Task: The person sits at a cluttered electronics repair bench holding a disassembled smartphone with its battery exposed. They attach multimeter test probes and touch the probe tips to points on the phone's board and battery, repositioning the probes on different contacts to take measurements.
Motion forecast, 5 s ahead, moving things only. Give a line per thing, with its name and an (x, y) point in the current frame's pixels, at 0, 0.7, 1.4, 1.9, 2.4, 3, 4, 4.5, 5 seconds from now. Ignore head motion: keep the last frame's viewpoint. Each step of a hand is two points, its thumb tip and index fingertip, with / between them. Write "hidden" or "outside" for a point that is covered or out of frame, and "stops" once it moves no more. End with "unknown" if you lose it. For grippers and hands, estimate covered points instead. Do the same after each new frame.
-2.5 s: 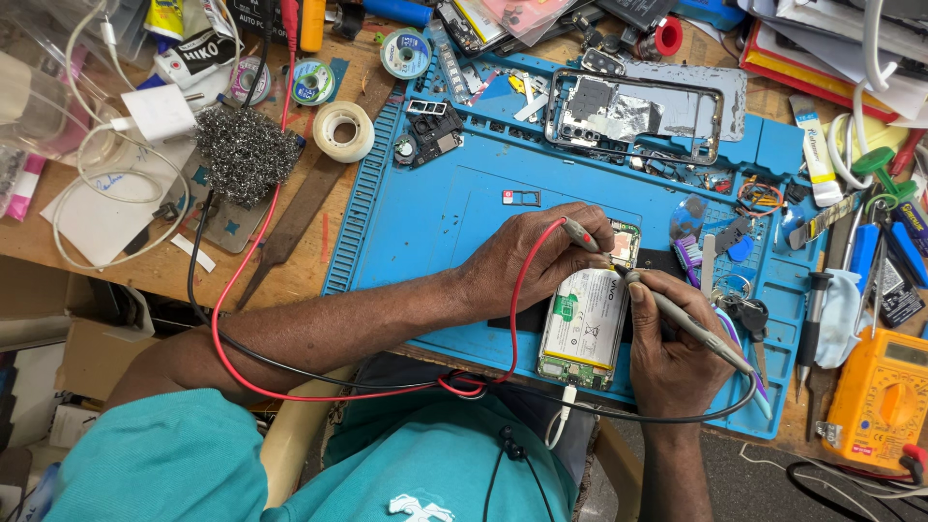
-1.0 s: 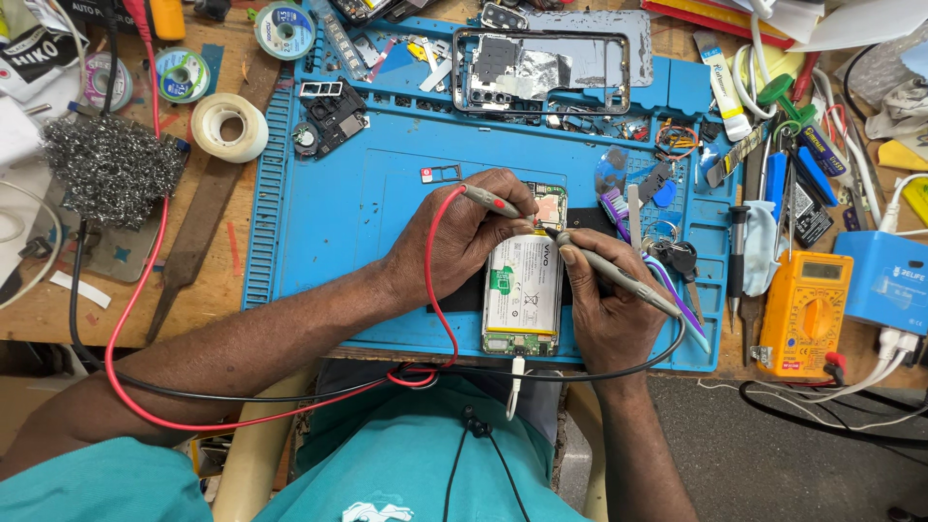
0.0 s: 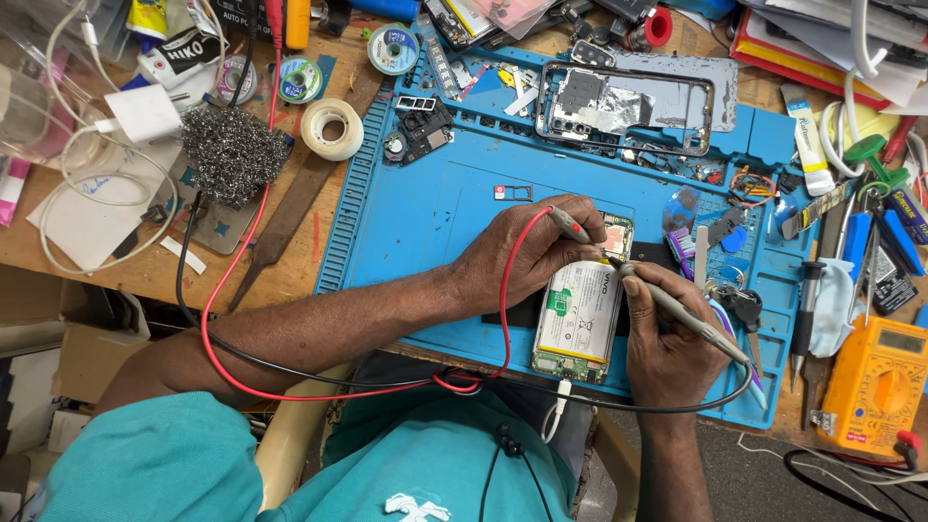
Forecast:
grey multimeter probe with red lead: (571, 226) (568, 225) (573, 226) (573, 227) (543, 226) (571, 216) (625, 257) (623, 274) (620, 269)
grey multimeter probe with black lead: (686, 316) (684, 317) (687, 316) (684, 316) (704, 333) (711, 320) (729, 363) (702, 349) (699, 346)
left hand: (598, 257)/(589, 242) (599, 255)/(595, 238) (600, 254)/(593, 237) (598, 257)/(587, 242) (599, 251)/(596, 237) (620, 253)/(614, 240) (653, 280)/(657, 261) stops
right hand: (630, 283)/(641, 266) (631, 282)/(642, 267) (630, 280)/(641, 265) (629, 283)/(640, 265) (684, 284)/(696, 260) (683, 273)/(692, 252) (697, 308)/(716, 278) (668, 305)/(687, 284) (667, 305)/(685, 282)

